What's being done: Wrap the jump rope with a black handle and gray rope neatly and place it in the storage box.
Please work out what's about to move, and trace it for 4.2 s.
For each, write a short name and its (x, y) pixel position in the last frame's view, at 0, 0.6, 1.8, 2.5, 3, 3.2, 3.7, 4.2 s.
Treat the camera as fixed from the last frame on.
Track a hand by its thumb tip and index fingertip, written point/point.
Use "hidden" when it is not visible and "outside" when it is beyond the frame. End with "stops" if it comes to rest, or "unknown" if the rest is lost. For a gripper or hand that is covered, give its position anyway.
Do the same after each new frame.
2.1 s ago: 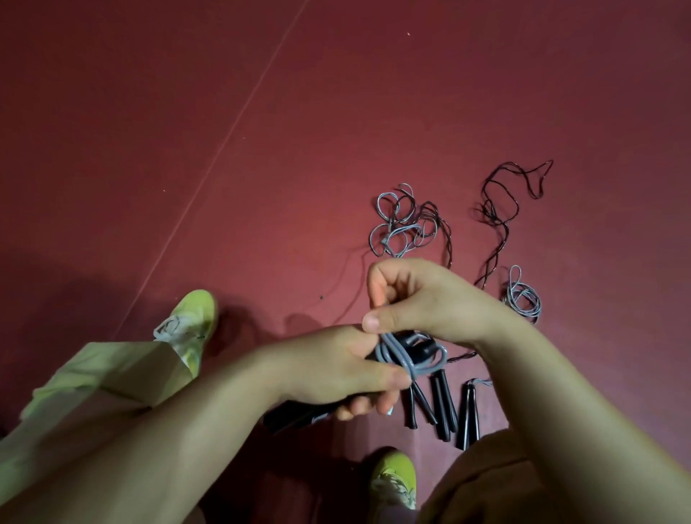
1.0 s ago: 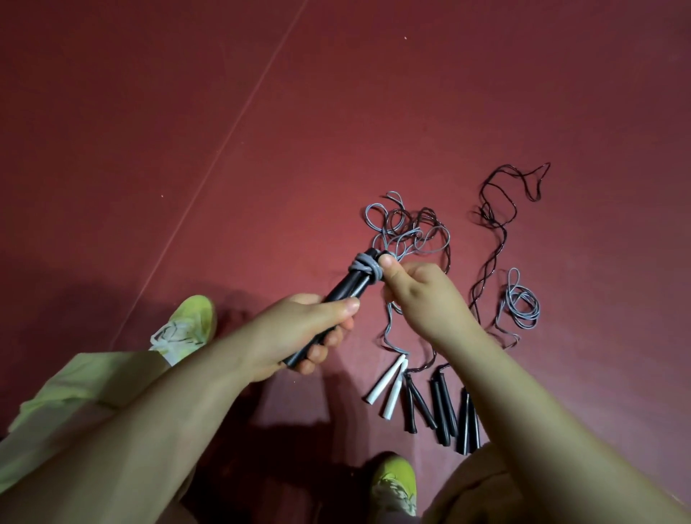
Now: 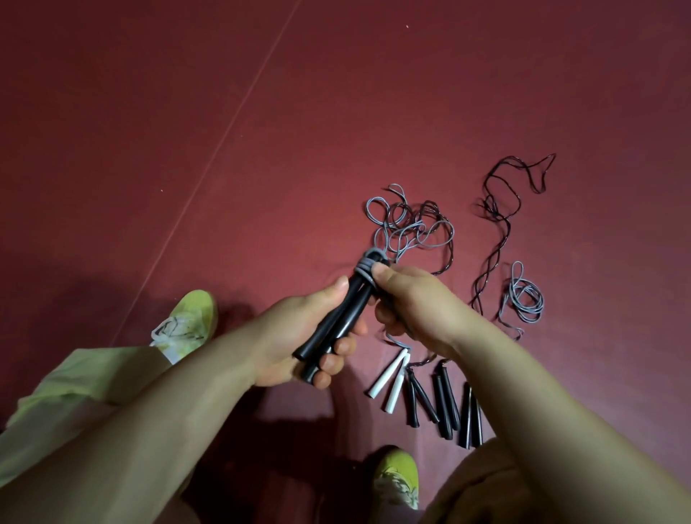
gray jump rope with black handles: (351, 300) (349, 283) (354, 284) (372, 297) (357, 298) (354, 293) (371, 300) (357, 298)
left hand: (351, 277)/(368, 332) (353, 282)/(333, 317) (351, 274)/(355, 325) (362, 289)/(395, 355) (347, 281)/(354, 337) (346, 285)/(336, 327) (362, 313)/(334, 315) (353, 277)/(355, 340)
right hand: (371, 264)/(371, 294) (369, 258)/(366, 320) (383, 247)/(384, 299) (391, 264)/(378, 278) (376, 260)/(386, 298) (372, 263)/(364, 307) (375, 273)/(393, 288) (375, 264)/(381, 305)

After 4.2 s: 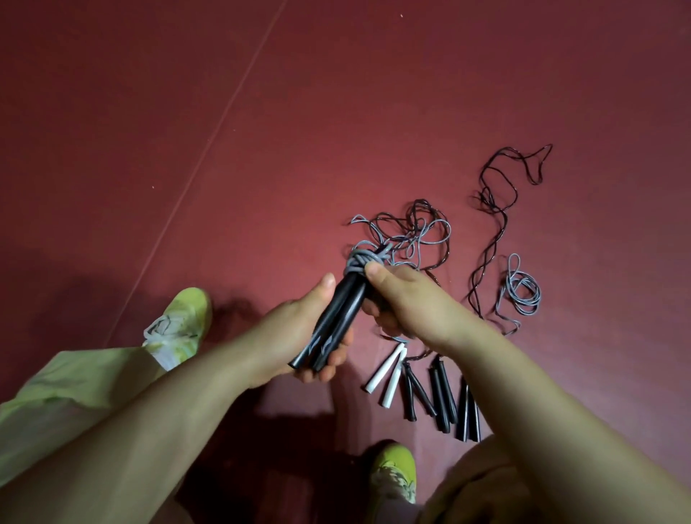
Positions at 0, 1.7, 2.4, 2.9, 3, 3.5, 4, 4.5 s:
gray jump rope with black handles: (348, 294) (341, 289) (347, 301) (345, 303) (345, 309) (332, 291) (379, 318) (372, 312)
left hand: (342, 272)/(347, 336) (339, 264)/(349, 322) (357, 317)/(327, 314) (340, 288)/(344, 343) (342, 290)/(346, 340) (333, 296)/(314, 304) (354, 309)/(384, 389) (357, 300)/(369, 363)
right hand: (366, 259)/(372, 300) (363, 254)/(367, 300) (357, 277)/(373, 303) (363, 264)/(363, 307) (358, 272)/(367, 316) (354, 258)/(344, 315) (414, 287)/(393, 317) (401, 276)/(386, 330)

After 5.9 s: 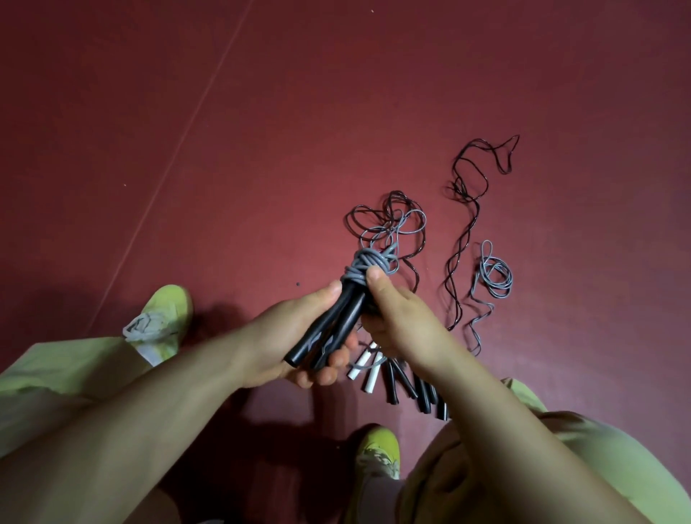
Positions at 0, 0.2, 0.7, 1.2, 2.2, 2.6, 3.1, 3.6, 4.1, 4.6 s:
gray jump rope with black handles: (350, 296) (348, 301) (350, 295) (362, 288) (347, 299) (370, 289) (354, 283) (344, 281) (340, 302) (355, 284)
left hand: (337, 294)/(345, 349) (354, 287)/(346, 341) (352, 303)/(318, 311) (335, 280)/(382, 354) (350, 308)/(320, 313) (337, 289)/(403, 380) (324, 271)/(354, 339) (331, 273)/(319, 332) (344, 324)/(309, 319) (325, 267)/(369, 332)
right hand: (361, 264)/(379, 315) (357, 267)/(369, 319) (357, 263)/(363, 312) (372, 266)/(365, 287) (348, 262)/(356, 325) (384, 278)/(343, 299) (367, 258)/(349, 300) (362, 269)/(367, 328) (349, 276)/(352, 323) (365, 247)/(349, 300)

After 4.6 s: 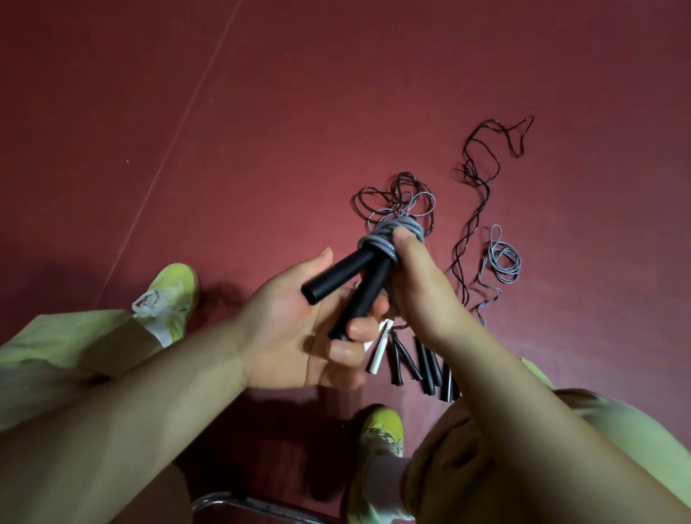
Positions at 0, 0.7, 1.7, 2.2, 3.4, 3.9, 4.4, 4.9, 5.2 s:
gray jump rope with black handles: (374, 260) (393, 298) hidden hidden hidden hidden hidden hidden hidden
left hand: (343, 242)/(390, 308) (347, 318)/(321, 395) unknown
right hand: (383, 222)/(365, 277) (456, 191)/(375, 353) unknown

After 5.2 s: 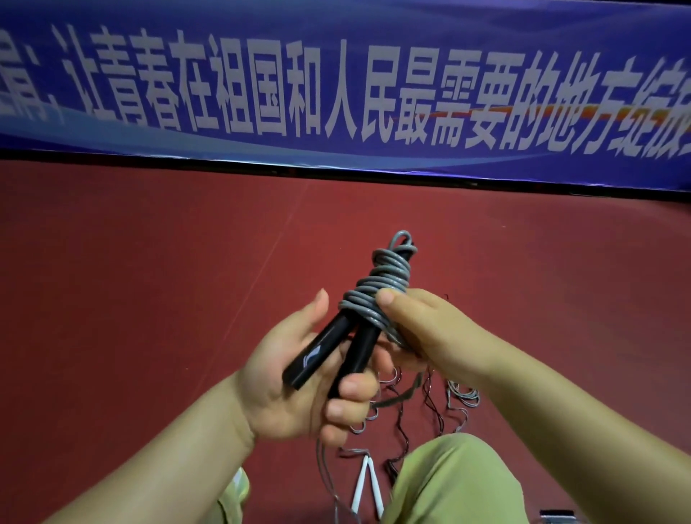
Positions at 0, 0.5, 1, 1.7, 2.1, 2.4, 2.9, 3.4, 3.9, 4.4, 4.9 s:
gray jump rope with black handles: (364, 309) (356, 311) (362, 305) (373, 317) (376, 340) (373, 334) (385, 336) (368, 347) (350, 336) (366, 346) (378, 344)
left hand: (342, 294)/(400, 374) (339, 295)/(361, 358) (353, 293)/(358, 345) (359, 306)/(397, 381) (373, 330)/(389, 401) (381, 329)/(370, 386) (385, 350)/(368, 367) (371, 347)/(383, 398) (367, 344)/(358, 374) (382, 357)/(350, 342) (384, 362)/(373, 381)
right hand: (365, 295)/(371, 340) (374, 312)/(416, 342) (371, 299)/(405, 336) (390, 293)/(390, 332) (384, 292)/(393, 356) (377, 296)/(402, 348) (397, 311)/(407, 338) (378, 315)/(388, 363) (371, 315)/(401, 370) (372, 311)/(392, 374) (379, 306)/(409, 365)

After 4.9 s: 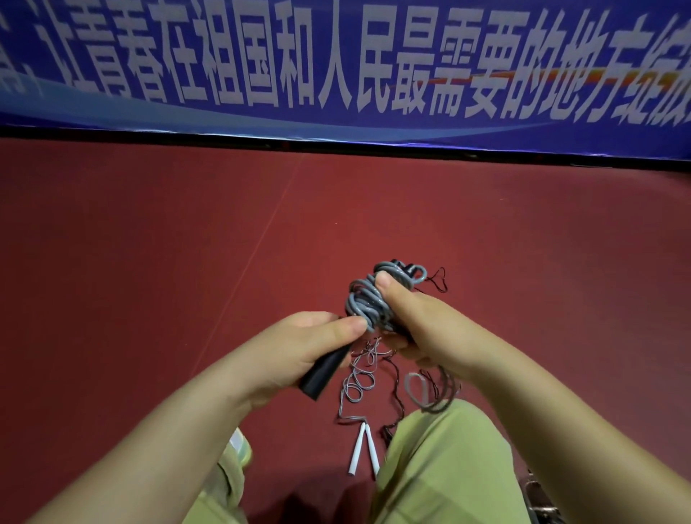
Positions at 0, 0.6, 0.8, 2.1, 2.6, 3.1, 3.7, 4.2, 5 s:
gray jump rope with black handles: (364, 310) (349, 304) (354, 303) (319, 323) (325, 337) (324, 338) (329, 336) (321, 350) (311, 341)
left hand: (370, 328)/(359, 347) (358, 321)/(321, 325) (362, 319)/(323, 306) (323, 325)/(308, 338) (330, 327)/(330, 356) (319, 318)/(331, 353) (332, 327)/(333, 344) (326, 325)/(337, 347) (317, 319)/(323, 337)
right hand: (365, 271)/(396, 331) (365, 286)/(390, 335) (373, 277)/(369, 338) (324, 304)/(333, 334) (329, 318)/(340, 330) (331, 320)/(338, 345) (331, 320)/(342, 335) (326, 334)/(328, 358) (339, 325)/(343, 331)

